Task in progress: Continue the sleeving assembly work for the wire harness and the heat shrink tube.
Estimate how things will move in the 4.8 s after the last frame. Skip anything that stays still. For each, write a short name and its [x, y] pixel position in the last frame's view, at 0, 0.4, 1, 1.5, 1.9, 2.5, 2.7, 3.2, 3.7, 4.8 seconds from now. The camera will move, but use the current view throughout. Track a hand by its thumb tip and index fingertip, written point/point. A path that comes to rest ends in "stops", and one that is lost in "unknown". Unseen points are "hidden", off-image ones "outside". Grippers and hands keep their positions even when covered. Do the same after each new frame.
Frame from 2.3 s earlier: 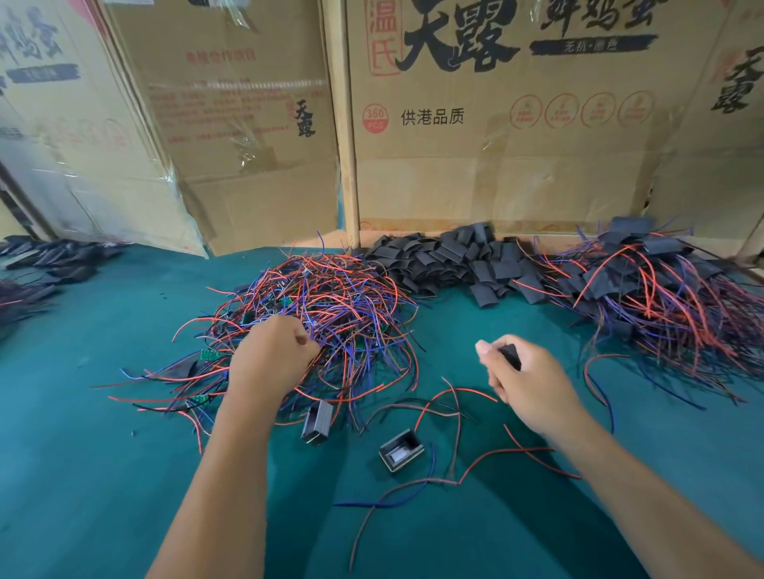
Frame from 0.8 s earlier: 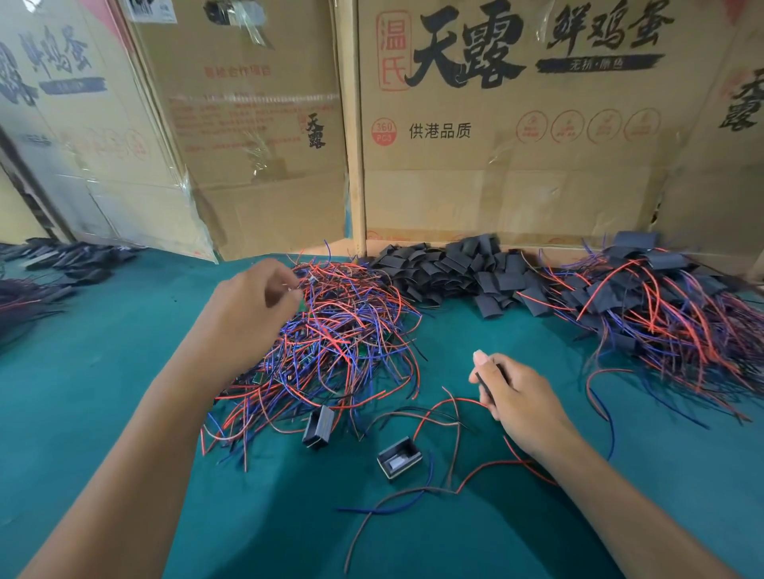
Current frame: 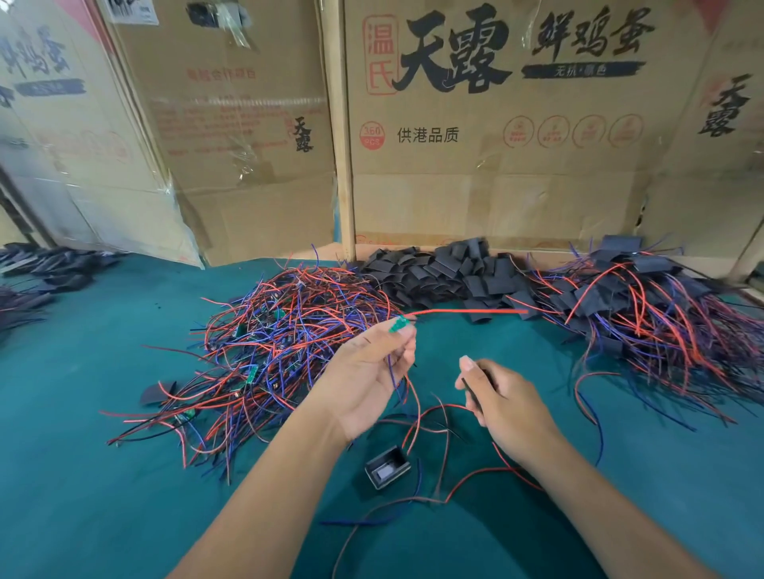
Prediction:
black heat shrink tube: [480, 380] [476, 388] [499, 362] [460, 398] [461, 399] [471, 386] [477, 383] [470, 391] stops
wire harness with small circuit board: [400, 325] [373, 324] [362, 308] [360, 306] [360, 307] [363, 320] [357, 316] [369, 314] [384, 321] [409, 336]
left hand: [407, 329]/[414, 323] [371, 314]/[391, 324] [359, 302]/[381, 299] [356, 303]/[378, 302] [359, 303]/[380, 299] [415, 344]/[423, 344] [404, 334]/[415, 332] [419, 339]/[428, 335] [445, 363]/[451, 360] [420, 341]/[417, 339]
right hand: [463, 359]/[461, 393] [470, 357]/[456, 389] [476, 357]/[461, 351] [422, 415]/[429, 378] [442, 398]/[447, 398] [436, 389]/[451, 382] [444, 387]/[465, 375] [432, 402]/[467, 392] [426, 403]/[466, 394] [441, 387]/[475, 397]

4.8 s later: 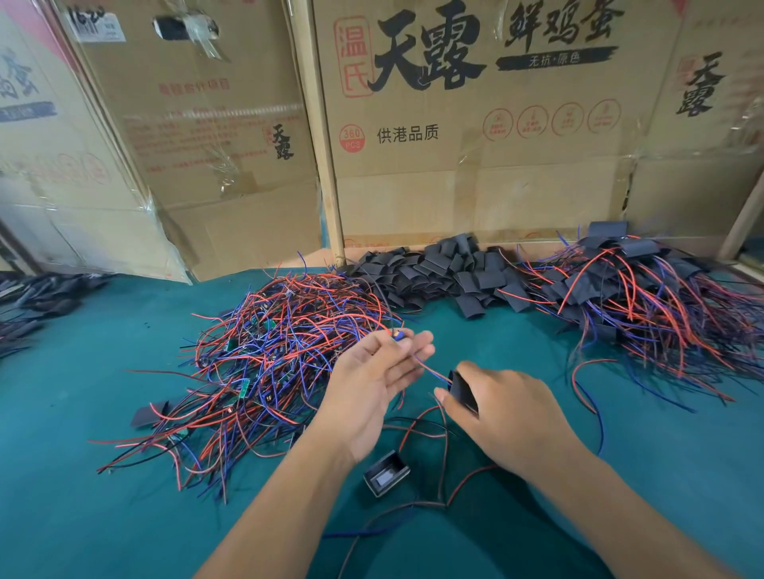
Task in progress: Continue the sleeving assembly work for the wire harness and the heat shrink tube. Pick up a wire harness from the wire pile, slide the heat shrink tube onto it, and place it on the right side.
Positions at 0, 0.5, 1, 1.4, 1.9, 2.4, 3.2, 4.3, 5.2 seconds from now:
black heat shrink tube: [463, 392] [465, 384] [470, 383] [468, 385] [462, 391] [515, 334] hidden hidden hidden
wire harness with small circuit board: [399, 338] [443, 365] [447, 377] [451, 380] [447, 384] [502, 323] hidden hidden hidden
black heat shrink tube: hidden hidden hidden hidden hidden hidden hidden [468, 299] [461, 387]
left hand: [411, 343]/[407, 341] [439, 365]/[450, 358] [440, 379]/[441, 379] [447, 379]/[439, 377] [447, 387]/[441, 389] [447, 386]/[443, 398] [432, 371]/[437, 388] [381, 352]/[367, 369] [248, 390]/[248, 389]
right hand: [436, 388]/[471, 395] [432, 386]/[478, 387] [438, 397]/[486, 388] [434, 392]/[479, 382] [432, 398]/[471, 386] [494, 337]/[504, 334] [636, 235]/[621, 222] [471, 310]/[481, 318] [447, 384]/[466, 407]

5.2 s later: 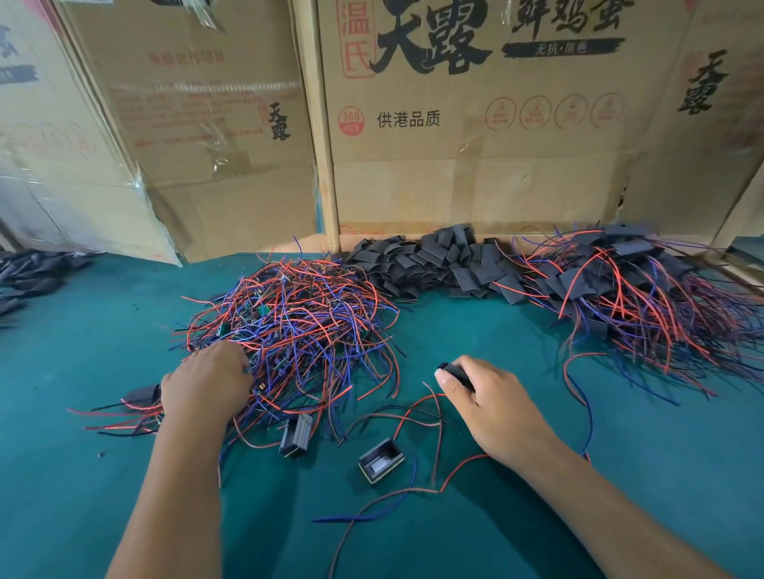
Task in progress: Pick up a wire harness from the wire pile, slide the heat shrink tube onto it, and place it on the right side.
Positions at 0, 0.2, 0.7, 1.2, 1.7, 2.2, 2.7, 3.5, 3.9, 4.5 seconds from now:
black heat shrink tube: [456, 376] [455, 377] [460, 376] [464, 363] [482, 356] [474, 358] [457, 383] [447, 402] [447, 403] [449, 397]
circuit board harness with dark wires: hidden [250, 343] [355, 295] [419, 337] [405, 324] [436, 343] [432, 389] [424, 413] [425, 413] [432, 427]
loose blue wire: hidden hidden [357, 320] [422, 366] [458, 362] [490, 289] hidden hidden hidden hidden
wire harness with small circuit board: hidden hidden hidden hidden hidden hidden hidden hidden [240, 381] [317, 271]
left hand: [242, 374]/[242, 374] [253, 345]/[247, 335] [342, 303]/[355, 281] [413, 344]/[419, 323] [399, 332]/[397, 302] [432, 353]/[431, 315] [314, 339]/[320, 339] [201, 424]/[212, 397] [234, 379]/[208, 390] [311, 263]/[324, 274]
right hand: [443, 373]/[460, 396] [441, 374]/[460, 396] [445, 367]/[451, 390] [436, 365]/[433, 370] [455, 361]/[462, 369] [437, 361]/[434, 355] [428, 395]/[446, 404] [421, 415]/[459, 422] [421, 416]/[460, 421] [422, 402]/[455, 412]

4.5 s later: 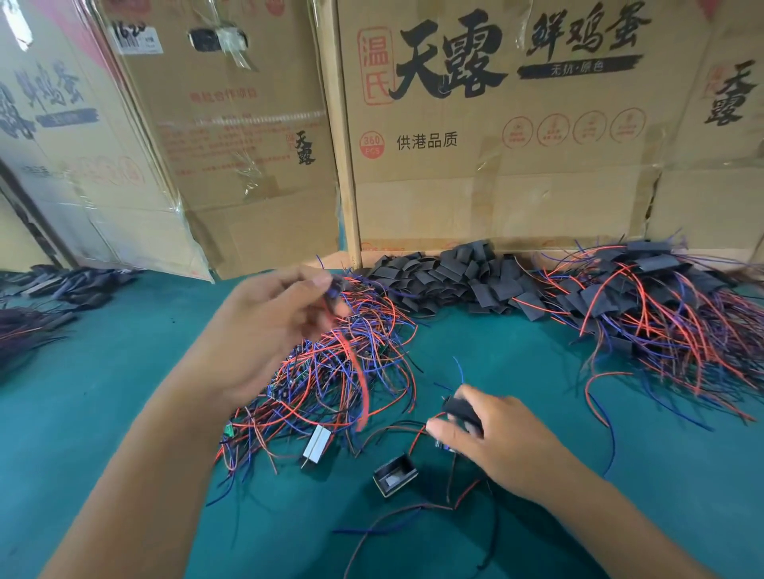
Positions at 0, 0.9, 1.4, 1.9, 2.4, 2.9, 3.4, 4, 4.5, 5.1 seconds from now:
black heat shrink tube: [463, 413] [471, 375] [467, 374] [474, 368] [482, 369] [486, 373] [484, 375] stops
wire harness with small circuit board: [333, 290] [348, 291] [361, 296] [448, 337] [457, 355] [464, 357] [460, 363] [457, 358] [459, 360] [458, 365]
left hand: [328, 282]/[340, 293] [340, 288]/[358, 288] [355, 294]/[371, 293] [450, 346]/[447, 339] [447, 344]/[460, 347] [455, 350]/[468, 345] [443, 344]/[439, 355] [450, 347]/[443, 362] [456, 357]/[454, 363] [455, 364]/[449, 379]
right hand: [436, 417]/[470, 429] [457, 386]/[463, 375] [455, 385]/[459, 368] [454, 379]/[462, 353] [457, 380]/[465, 350] [464, 373]/[472, 353] [466, 374]/[471, 353] [457, 379]/[463, 349] [474, 384]/[459, 336] [461, 389]/[466, 354]

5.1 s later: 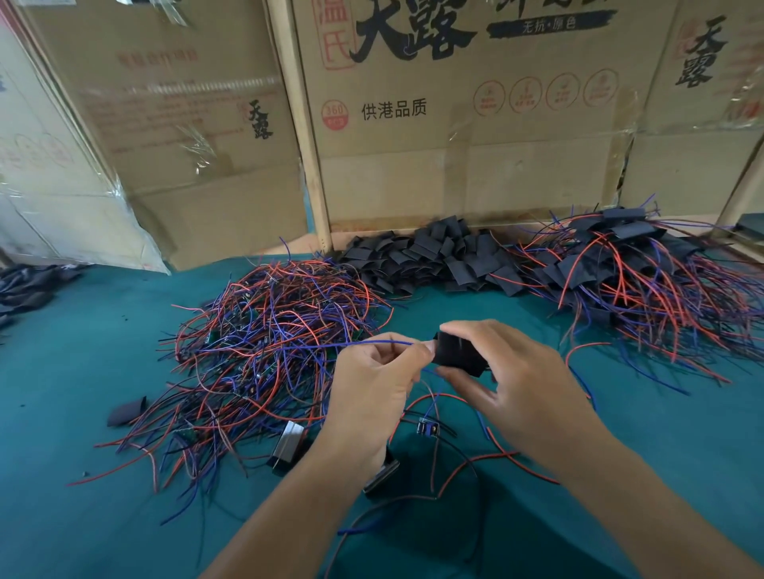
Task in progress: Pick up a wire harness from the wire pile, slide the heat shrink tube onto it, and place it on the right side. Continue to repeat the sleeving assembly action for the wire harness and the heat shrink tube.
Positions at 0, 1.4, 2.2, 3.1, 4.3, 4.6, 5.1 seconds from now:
black heat shrink tube: [460, 353] [613, 192] [624, 215] stops
wire harness with small circuit board: [436, 347] [592, 200] hidden hidden hidden hidden hidden
black heat shrink tube: hidden hidden [476, 276] [415, 339] [415, 379] [419, 376] [426, 370]
wire harness with green circuit board: hidden [181, 435] [181, 435] [181, 435] [180, 436] [185, 428] [215, 305]
left hand: [433, 346]/[427, 362] [415, 351]/[423, 365] [388, 340]/[396, 353] [429, 339]/[439, 355] [185, 441]/[180, 431] [194, 436]/[184, 424] [220, 306]/[218, 289]
right hand: [440, 373]/[444, 335] [595, 190]/[606, 186] [479, 273]/[487, 283] [432, 351]/[427, 362] [416, 402]/[409, 377] [418, 398]/[414, 379] [423, 389]/[422, 375]

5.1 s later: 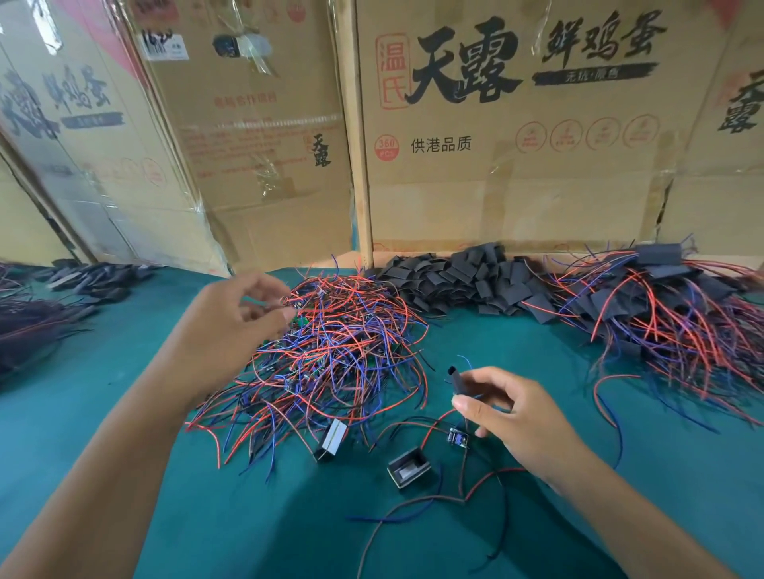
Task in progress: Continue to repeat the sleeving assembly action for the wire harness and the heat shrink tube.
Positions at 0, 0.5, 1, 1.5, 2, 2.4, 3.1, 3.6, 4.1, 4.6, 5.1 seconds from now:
black heat shrink tube: [461, 383] [482, 368] [510, 357] [454, 410] [442, 420] [441, 419] [465, 396] [488, 379] [464, 404] [458, 411] [456, 411]
wire harness with green circuit board: [290, 312] [389, 307] [375, 317] [404, 328] [395, 325] [402, 330] [393, 329] [351, 314] [343, 305] [348, 307] [337, 301]
left hand: [291, 312]/[292, 298] [396, 307]/[397, 308] [379, 317]/[386, 312] [410, 327]/[414, 329] [407, 321]/[408, 331] [423, 330]/[418, 332] [411, 327]/[412, 325] [371, 306]/[378, 299] [361, 300]/[370, 293] [366, 301]/[374, 295] [357, 295]/[365, 289]
right hand: [457, 400]/[456, 387] [473, 381]/[478, 369] [501, 373]/[508, 349] [446, 433]/[451, 399] [436, 441]/[439, 416] [437, 441]/[442, 427] [455, 415]/[466, 425] [467, 404]/[465, 406] [466, 383]/[424, 417] [460, 382]/[421, 423] [456, 395]/[420, 413]

